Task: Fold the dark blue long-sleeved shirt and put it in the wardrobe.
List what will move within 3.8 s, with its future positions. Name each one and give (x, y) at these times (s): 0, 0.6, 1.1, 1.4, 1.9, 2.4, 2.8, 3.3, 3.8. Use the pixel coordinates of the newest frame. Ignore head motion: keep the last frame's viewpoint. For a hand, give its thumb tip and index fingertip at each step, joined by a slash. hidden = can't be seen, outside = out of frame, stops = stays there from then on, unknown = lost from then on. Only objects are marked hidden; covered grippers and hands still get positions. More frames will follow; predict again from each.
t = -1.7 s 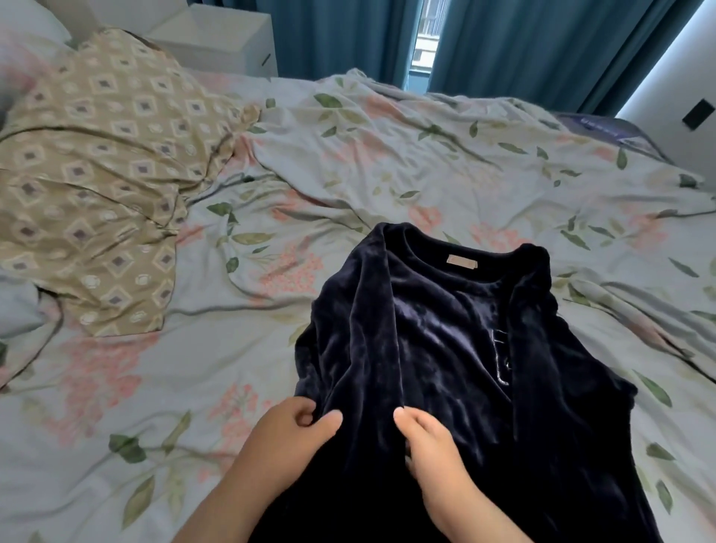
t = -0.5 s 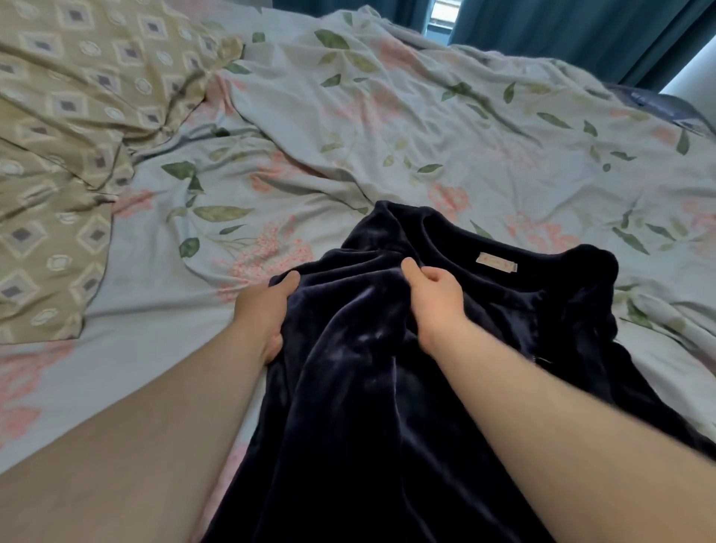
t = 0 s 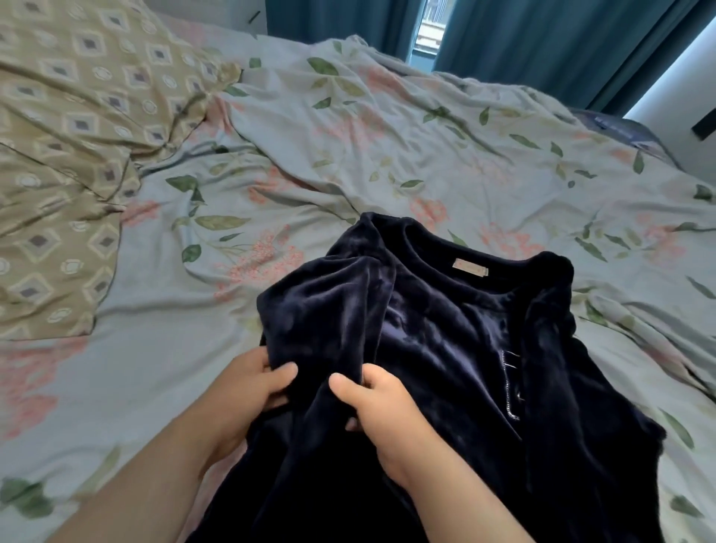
dark blue long-sleeved shirt: (442, 420) (446, 495) outside outside (452, 529) outside outside outside (603, 539)
left hand: (295, 365)/(310, 360) (271, 458)/(289, 445) outside outside outside outside (306, 454)/(277, 461) (495, 387)/(478, 321) outside/(673, 451)
right hand: (330, 381)/(328, 386) (349, 502)/(339, 515) outside outside outside outside outside outside outside

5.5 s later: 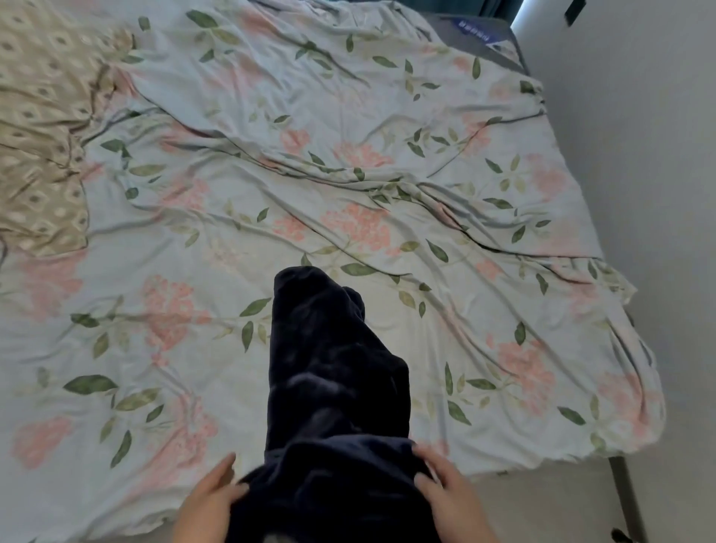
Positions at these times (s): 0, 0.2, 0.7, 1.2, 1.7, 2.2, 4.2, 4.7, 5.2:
dark blue long-sleeved shirt: (336, 431) (335, 379) (329, 331) (330, 336) (330, 336) (330, 336) hidden hidden hidden
left hand: (251, 481)/(240, 451) (272, 357)/(281, 346) (304, 305)/(290, 272) (325, 330)/(310, 299) stops
right hand: (410, 475)/(402, 447) (398, 353)/(391, 352) (343, 298)/(349, 270) (341, 319)/(350, 289) stops

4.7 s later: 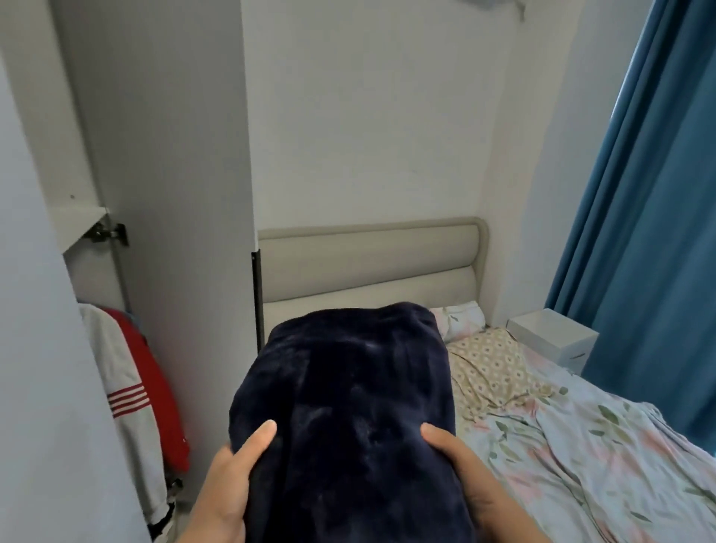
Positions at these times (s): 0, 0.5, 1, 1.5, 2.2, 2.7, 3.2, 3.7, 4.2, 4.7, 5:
dark blue long-sleeved shirt: (349, 431) (281, 315) (228, 275) (193, 224) (66, 156) (33, 178) (13, 172) (17, 169) (1, 182) outside outside
left hand: (284, 431)/(293, 422) (259, 327)/(222, 291) (203, 276)/(174, 251) (163, 214)/(130, 196) (42, 121)/outside (82, 168)/(28, 137) (60, 198)/(49, 151) (38, 158)/outside (41, 173)/outside (3, 175)/outside (13, 177)/outside
right hand: (413, 442)/(392, 426) (323, 323)/(324, 296) (260, 271)/(266, 249) (228, 224)/(231, 203) (91, 163)/(111, 156) (91, 164)/(69, 176) (68, 146)/(72, 162) (33, 134)/(8, 118) (27, 170)/(1, 160) (5, 169)/outside (24, 172)/(4, 158)

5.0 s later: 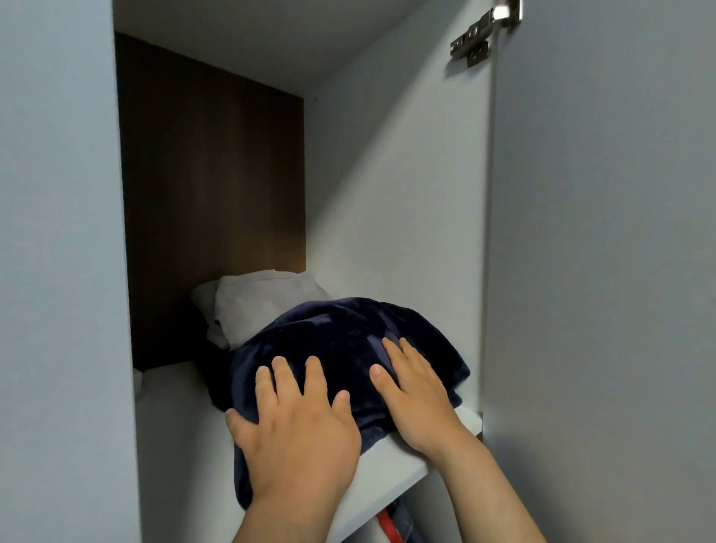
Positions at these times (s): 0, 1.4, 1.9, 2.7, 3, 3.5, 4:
white wardrobe door with black handle: (604, 302) (604, 302) (604, 302) (604, 302) (604, 302) (604, 302) outside
left hand: (336, 383)/(307, 344) (351, 531)/(332, 499) (355, 515)/outside outside outside outside unknown
right hand: (374, 366)/(384, 334) (387, 484)/(405, 437) (393, 489)/(404, 448) outside outside unknown

